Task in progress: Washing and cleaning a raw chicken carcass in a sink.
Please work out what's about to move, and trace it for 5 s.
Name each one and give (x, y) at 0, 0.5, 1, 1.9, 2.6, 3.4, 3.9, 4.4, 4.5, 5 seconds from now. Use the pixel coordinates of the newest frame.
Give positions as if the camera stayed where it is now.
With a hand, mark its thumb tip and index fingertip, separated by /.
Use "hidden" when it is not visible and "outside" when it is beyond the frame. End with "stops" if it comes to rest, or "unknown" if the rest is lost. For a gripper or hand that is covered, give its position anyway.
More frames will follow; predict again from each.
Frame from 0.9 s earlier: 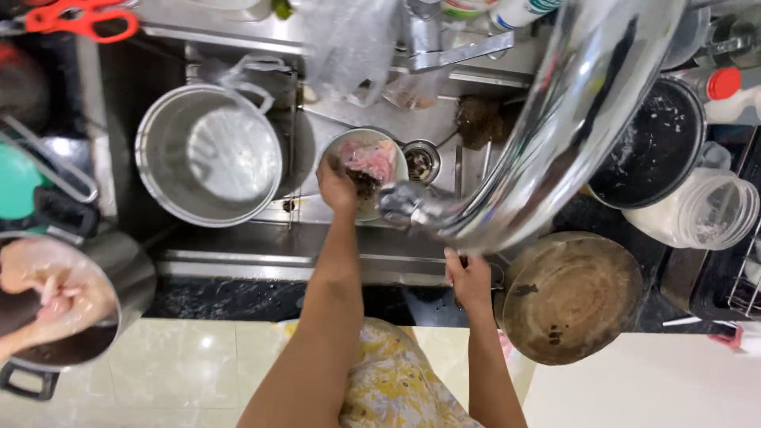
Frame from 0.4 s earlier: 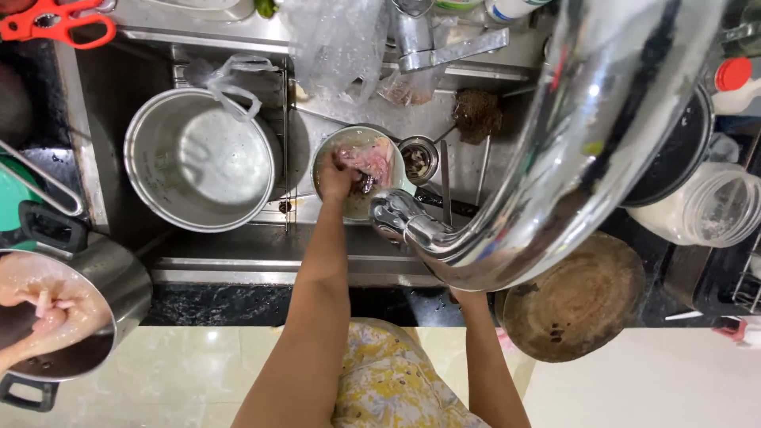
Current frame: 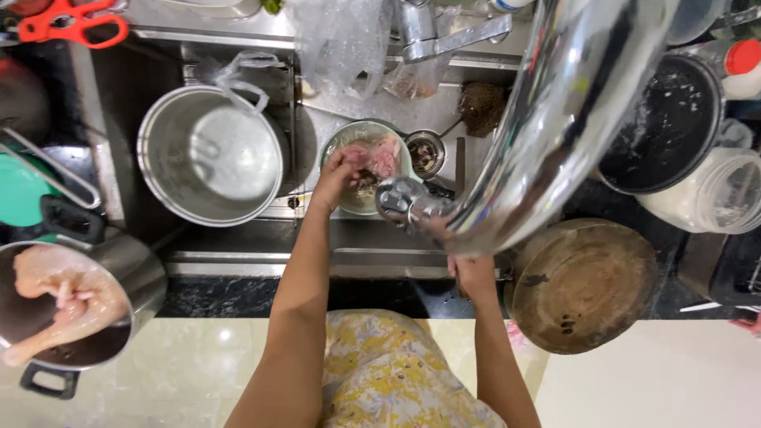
kitchen knife with brown handle: (460, 184) (565, 262) (565, 267) (410, 211) (432, 229) (471, 194) (479, 183) (479, 192) (480, 191) (490, 194)
pink raw chicken carcass piece: (360, 160) (383, 173) (388, 188) (411, 180) (411, 182) (409, 177) (405, 184) (396, 156) (392, 151) (383, 159)
left hand: (355, 165)/(357, 152) (374, 154)/(392, 149) (391, 153)/(410, 170) (402, 162)/(422, 165) (409, 165)/(427, 170) (397, 163)/(416, 174) (392, 163)/(420, 178) (391, 170)/(396, 169) (392, 173)/(392, 166) (372, 158)/(375, 153)
right hand: (452, 253)/(455, 260) (540, 291)/(565, 275) (539, 291)/(559, 283) (408, 224)/(425, 186) (441, 212)/(436, 183) (473, 181)/(480, 161) (476, 180)/(479, 159) (477, 190)/(473, 175) (476, 196)/(471, 181) (491, 204)/(485, 177)

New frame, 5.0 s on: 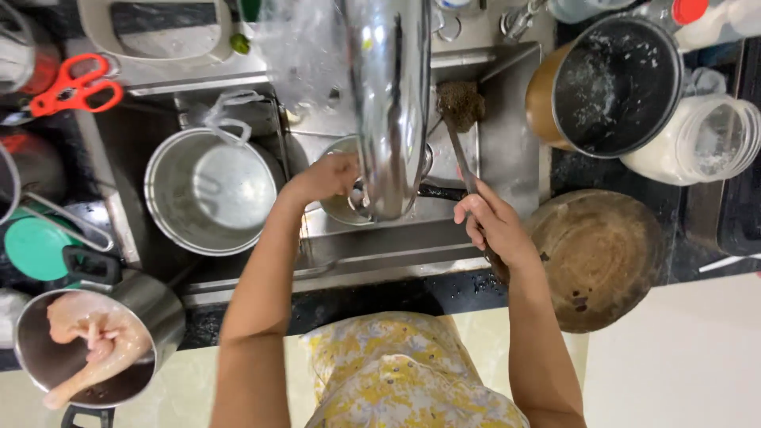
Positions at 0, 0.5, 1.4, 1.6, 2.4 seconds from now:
kitchen knife with brown handle: (468, 184) (448, 179) (443, 204) (460, 252) (454, 216)
pink raw chicken carcass piece: (363, 169) (356, 178) (85, 368) stops
raw chicken drumstick: hidden (340, 188) (340, 188) (345, 170) (409, 232)
left hand: (356, 169)/(359, 163) (379, 183)/(377, 179) (340, 182)/(334, 181) (366, 176)/(359, 170) (373, 190)/(381, 185)
right hand: (471, 194)/(462, 168) (447, 186)/(442, 187) (442, 205)/(433, 195) (453, 218)/(444, 213) (431, 226)/(440, 202)

